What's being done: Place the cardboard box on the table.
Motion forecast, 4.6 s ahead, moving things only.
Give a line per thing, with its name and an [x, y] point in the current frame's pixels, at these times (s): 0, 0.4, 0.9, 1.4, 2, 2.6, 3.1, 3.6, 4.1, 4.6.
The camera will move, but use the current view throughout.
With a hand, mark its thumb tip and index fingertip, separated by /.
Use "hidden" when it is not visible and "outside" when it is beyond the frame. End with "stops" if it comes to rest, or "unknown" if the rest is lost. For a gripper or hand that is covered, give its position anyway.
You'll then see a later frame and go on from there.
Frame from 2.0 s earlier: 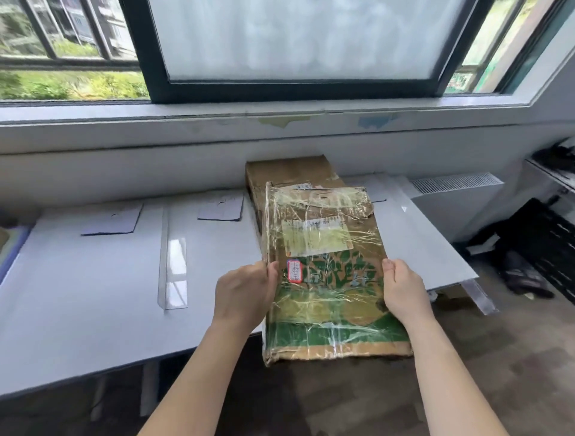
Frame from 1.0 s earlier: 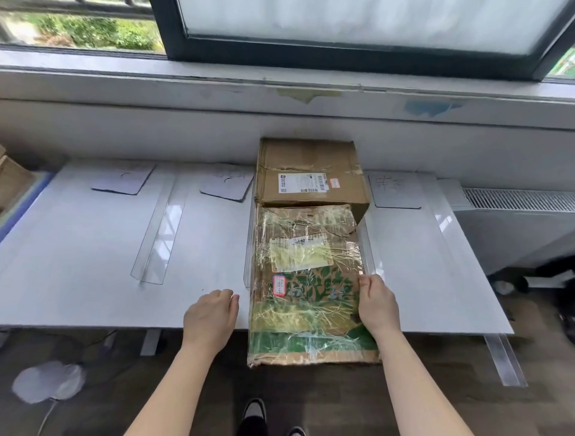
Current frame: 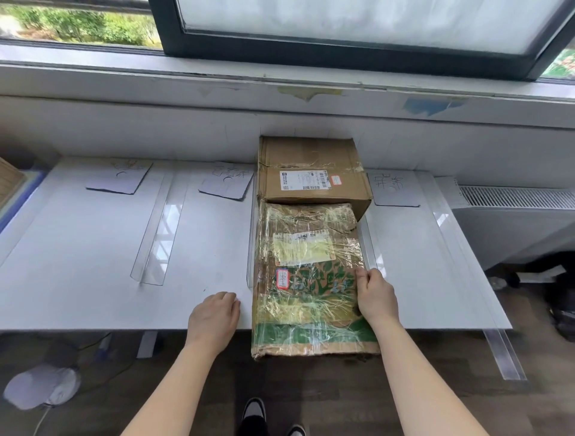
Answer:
flat cardboard box with green tree print: [312, 280] [310, 281] [293, 278] stops
left hand: [236, 296]/[234, 300] [213, 298]/[210, 286] [68, 307]/[56, 282] outside outside outside outside outside outside outside
right hand: [362, 267]/[362, 283] [336, 263]/[335, 253] [162, 269]/[161, 255] outside outside outside outside outside outside outside

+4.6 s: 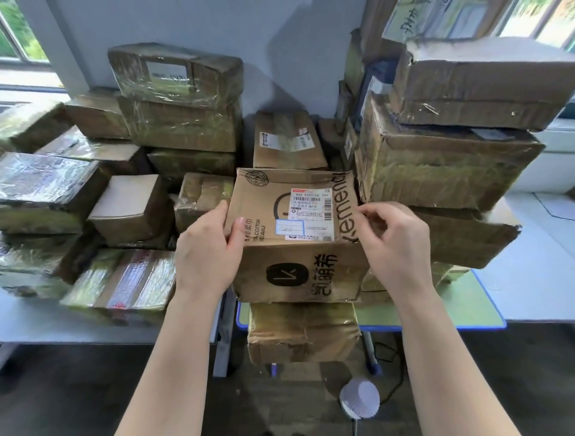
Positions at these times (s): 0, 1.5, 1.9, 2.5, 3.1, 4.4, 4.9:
cardboard box with black Kemeng lettering: [296, 234] [286, 221] [289, 237] [347, 342] outside outside outside
left hand: [242, 216]/[226, 199] [208, 222]/[211, 230] [186, 269]/[186, 258] [208, 416]/[205, 370] outside/[388, 417] outside/[571, 263] outside
right hand: [360, 215]/[359, 207] [358, 206]/[356, 232] [371, 223]/[370, 247] [494, 408]/[468, 392] outside outside outside

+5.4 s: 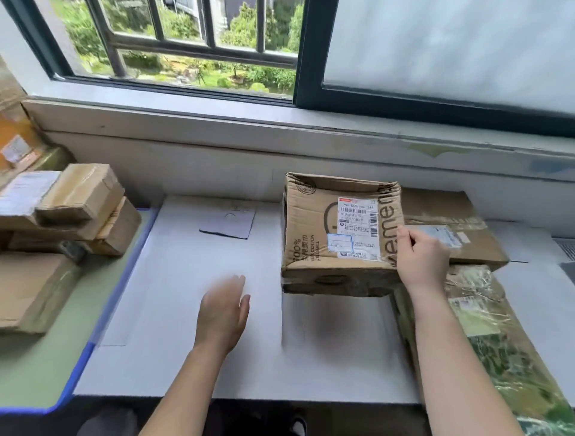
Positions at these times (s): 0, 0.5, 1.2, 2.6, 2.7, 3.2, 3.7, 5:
cardboard box with black Kemeng lettering: [341, 234] [332, 210] [325, 211] [317, 215] stops
left hand: [244, 298]/[240, 289] [246, 281]/[241, 284] [249, 290]/[244, 286] [244, 273]/[240, 257] [240, 283]/[233, 265] [63, 426]/[45, 391] outside outside
right hand: [405, 228]/[398, 239] [380, 200]/[375, 210] [365, 204]/[365, 217] [352, 240]/[349, 234] [336, 253]/[333, 245] [170, 352]/[168, 334] outside outside

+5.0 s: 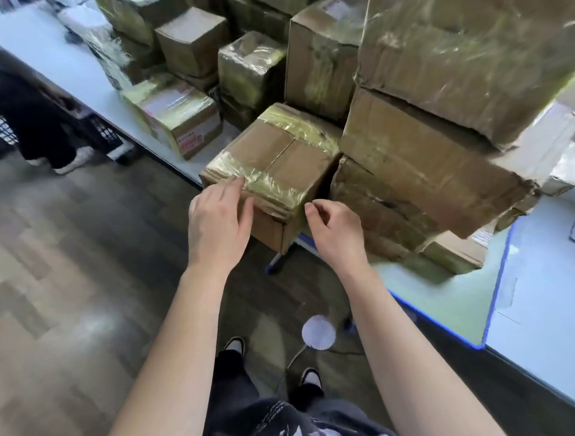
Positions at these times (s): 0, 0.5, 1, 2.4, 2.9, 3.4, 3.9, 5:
cardboard box with two yellow tape bands: [274, 171] [276, 167] [264, 176] [303, 341] [372, 418] outside outside outside
left hand: [248, 197]/[240, 179] [228, 158]/[229, 141] [213, 163]/[215, 144] [224, 334]/[222, 341] [299, 401]/[281, 400] outside outside outside
right hand: [309, 201]/[313, 199] [305, 179]/[299, 204] [299, 194]/[292, 217] [372, 413]/[347, 435] outside outside outside outside

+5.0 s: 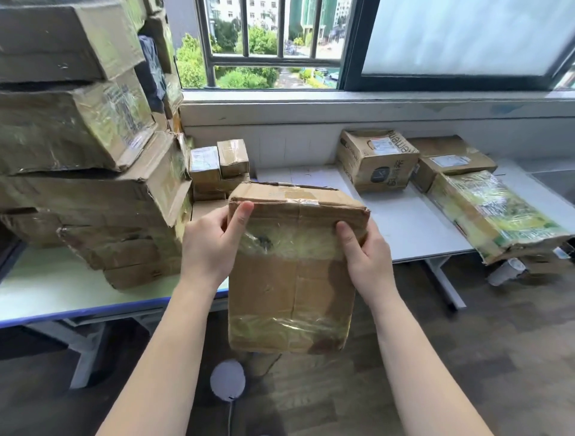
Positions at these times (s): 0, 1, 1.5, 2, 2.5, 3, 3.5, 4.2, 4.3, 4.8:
cardboard box with two yellow tape bands: [295, 268] [293, 223] [312, 214] [319, 200] [342, 209] [352, 193] [375, 171] [426, 188] [427, 191] [421, 200]
left hand: [248, 204]/[230, 239] [255, 219]/[251, 248] [277, 214]/[267, 242] [280, 210]/[273, 229] [296, 218]/[283, 216] [307, 201]/[307, 221] [340, 168]/[332, 180] [402, 184]/[395, 196] [403, 188]/[396, 201] [380, 200]/[376, 206]
right hand: [339, 222]/[339, 212] [346, 202]/[322, 204] [348, 212]/[335, 210] [359, 203]/[344, 199] [395, 204]/[378, 213] [400, 180]/[390, 180] [412, 153]/[399, 171] [446, 179]/[440, 182] [445, 182]/[439, 186] [443, 187]/[437, 193]

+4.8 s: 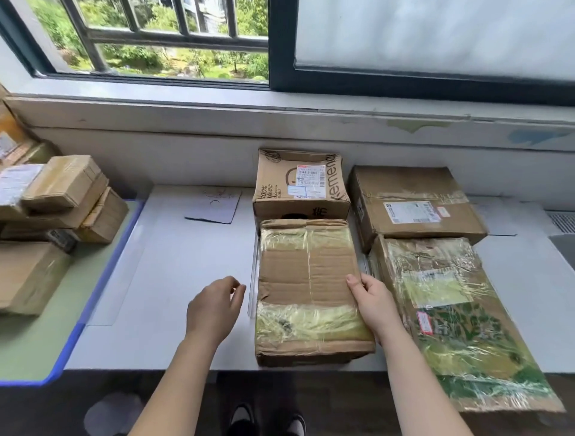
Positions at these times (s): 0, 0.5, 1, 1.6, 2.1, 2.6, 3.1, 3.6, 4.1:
cardboard box with two yellow tape bands: [310, 289] [308, 289] [303, 291] [305, 296] [309, 289] [313, 268] stops
left hand: [239, 281]/[237, 287] [233, 312]/[231, 307] [230, 315]/[233, 315] [228, 320]/[229, 305] [217, 320]/[218, 310] [222, 318]/[221, 310] [220, 316]/[217, 304] [225, 323]/[220, 304] [224, 323]/[220, 303]
right hand: [349, 275]/[341, 281] [338, 269]/[345, 277] [340, 279]/[365, 277] [358, 240]/[358, 243] [388, 253]/[385, 261] [393, 262]/[391, 280] [393, 273]/[388, 293] [383, 278]/[381, 295] [382, 272]/[382, 287]

